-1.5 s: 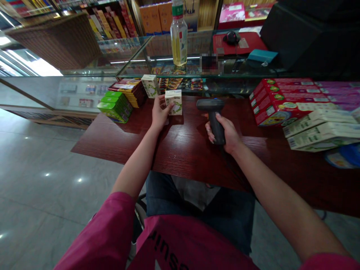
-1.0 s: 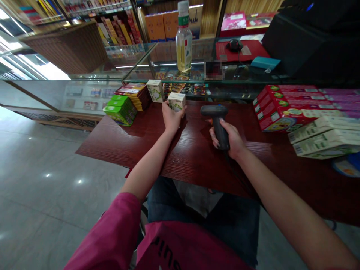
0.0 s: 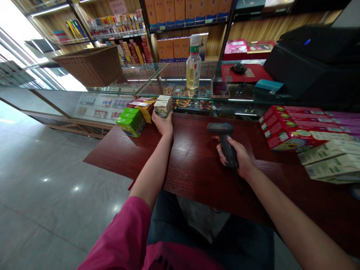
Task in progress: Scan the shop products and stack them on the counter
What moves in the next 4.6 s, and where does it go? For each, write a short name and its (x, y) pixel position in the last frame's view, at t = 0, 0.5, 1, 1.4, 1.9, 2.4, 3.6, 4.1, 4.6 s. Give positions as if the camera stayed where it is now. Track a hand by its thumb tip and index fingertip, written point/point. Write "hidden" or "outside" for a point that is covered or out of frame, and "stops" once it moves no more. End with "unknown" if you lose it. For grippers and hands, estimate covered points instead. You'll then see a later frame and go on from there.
black handheld barcode scanner: (223, 137) (222, 137) (256, 145) outside outside (356, 183) (225, 138) (224, 138) (232, 135)
white and green drink carton: (335, 168) (335, 168) (335, 168) (335, 168) (348, 167) (236, 133) (193, 117) (193, 117) (193, 121)
left hand: (170, 114)/(155, 108) (167, 119)/(159, 112) (170, 119)/(161, 112) (226, 130)/(226, 118) outside (236, 136)/(233, 120) (195, 114)/(190, 114) (194, 114)/(190, 113) (189, 119)/(191, 114)
right hand: (225, 136)/(217, 139) (225, 137)/(216, 140) (262, 145)/(245, 144) outside/(348, 198) outside outside/(323, 177) (224, 143)/(220, 143) (224, 143)/(218, 143) (232, 136)/(223, 136)

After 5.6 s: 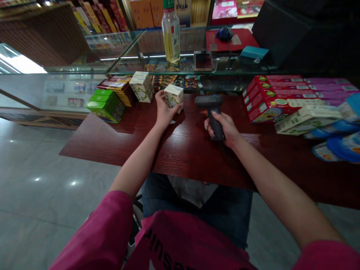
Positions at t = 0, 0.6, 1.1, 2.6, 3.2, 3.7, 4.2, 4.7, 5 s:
black handheld barcode scanner: (212, 110) (211, 111) (212, 110) (305, 145) (210, 106) (205, 112) (203, 114) (210, 111) (213, 109)
white and green drink carton: (174, 96) (137, 97) stops
white and green drink carton: (308, 120) (308, 120) (308, 120) (230, 114) (174, 95) (173, 97) (175, 97) (175, 99) (172, 99)
left hand: (181, 102)/(166, 88) (145, 103)/(128, 96) (144, 100)/(126, 93) (220, 121)/(221, 106) (174, 97)/(167, 84) (177, 105)/(175, 95) (181, 94)/(175, 96) (177, 102)/(174, 96) (165, 97)/(168, 94)
right hand: (210, 111)/(205, 114) (210, 112)/(206, 116) (211, 111)/(206, 114) (290, 150)/(281, 143) (207, 110)/(201, 109) (201, 118)/(198, 117) (200, 116)/(198, 120) (207, 111)/(202, 115) (211, 108)/(205, 112)

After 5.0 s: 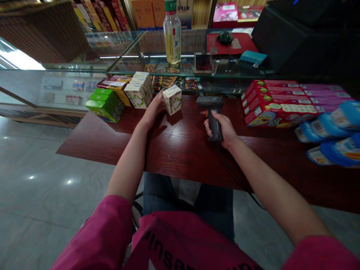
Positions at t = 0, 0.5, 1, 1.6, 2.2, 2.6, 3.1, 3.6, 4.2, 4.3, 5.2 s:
black handheld barcode scanner: (212, 111) (212, 110) (211, 113) (211, 112) (210, 113) (212, 113) (285, 139) (310, 152) (231, 109) (225, 105) (227, 110)
white and green drink carton: (172, 100) (174, 102) (160, 106) (123, 103) stops
red snack box: (281, 115) (281, 115) (281, 115) (281, 115) (281, 115) (281, 115) (281, 115) (273, 113) (186, 95) (183, 88) (183, 98)
left hand: (165, 98)/(168, 94) (179, 108)/(169, 91) (167, 113)/(152, 103) (134, 107)/(113, 103) (131, 107)/(124, 107) (131, 108)/(123, 108) (227, 122)/(230, 108) (250, 117)/(253, 100) (176, 101)/(167, 89) (172, 97)/(165, 89) (167, 95)/(167, 102)
right hand: (210, 110)/(204, 114) (210, 110)/(204, 114) (208, 111)/(203, 115) (209, 112)/(203, 115) (208, 112)/(202, 115) (211, 111)/(204, 115) (275, 141)/(265, 134) (303, 153)/(289, 144) (231, 108)/(220, 112) (226, 104)/(216, 109) (223, 110)/(215, 113)

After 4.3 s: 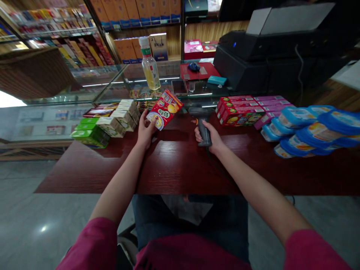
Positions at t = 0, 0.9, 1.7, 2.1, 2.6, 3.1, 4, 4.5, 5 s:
red snack box: (165, 110) (167, 118) (162, 118) (159, 120) (161, 120) (162, 126) (163, 126) (160, 119) (154, 114)
left hand: (156, 118)/(149, 112) (152, 117)/(153, 123) (151, 120)/(150, 115) (151, 127)/(149, 114) (151, 127)/(148, 114) (148, 133)/(150, 124) (157, 127)/(154, 120) (151, 128)/(144, 109) (159, 117)/(163, 107)

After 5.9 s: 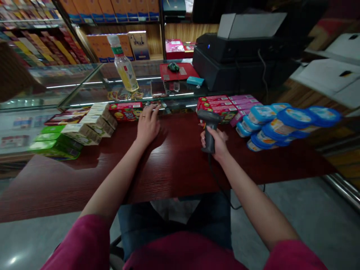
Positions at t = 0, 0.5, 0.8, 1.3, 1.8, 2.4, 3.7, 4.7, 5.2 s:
black handheld barcode scanner: (209, 126) (241, 141) (228, 137) (188, 124) (188, 128) (192, 125) (190, 129) stops
red snack box: (220, 113) (217, 116) (178, 125) (149, 124) (152, 121) (161, 124) (160, 124) (139, 124) (128, 119)
left hand: (160, 122)/(161, 105) (204, 121)/(208, 109) (167, 126)/(164, 115) (135, 120)/(139, 120) (137, 123)/(133, 114) (150, 128)/(152, 123) (150, 135)/(150, 122) (136, 129)/(140, 117) (124, 123)/(129, 111)
right hand: (205, 126)/(201, 126) (236, 144)/(231, 140) (222, 139)/(218, 137) (185, 127)/(181, 127) (185, 131)/(180, 131) (188, 129)/(184, 128) (183, 133)/(185, 132) (185, 131)/(186, 132) (186, 131)/(186, 130)

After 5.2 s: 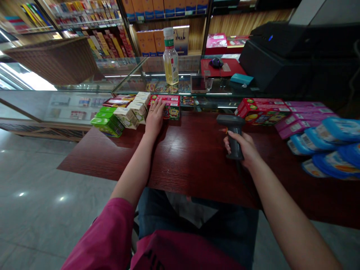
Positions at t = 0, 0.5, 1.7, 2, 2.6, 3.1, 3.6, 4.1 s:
black handheld barcode scanner: (232, 130) (334, 183) (241, 126) (215, 128) (211, 132) (213, 133) stops
blue-lidded snack cup: outside outside (199, 116) (185, 119) (186, 120) (186, 120) (176, 127) (129, 134)
left hand: (161, 113)/(167, 102) (238, 130)/(254, 116) (197, 109)/(201, 113) (177, 110)/(186, 113) (180, 109)/(188, 114) (179, 112)/(187, 116) (179, 134)/(174, 121) (128, 140)/(130, 131)
right hand: (227, 131)/(224, 131) (323, 182)/(306, 172) (245, 124)/(234, 128) (217, 127)/(207, 132) (214, 133)/(204, 137) (217, 134)/(206, 137) (218, 132)/(208, 135) (215, 133)/(208, 137)

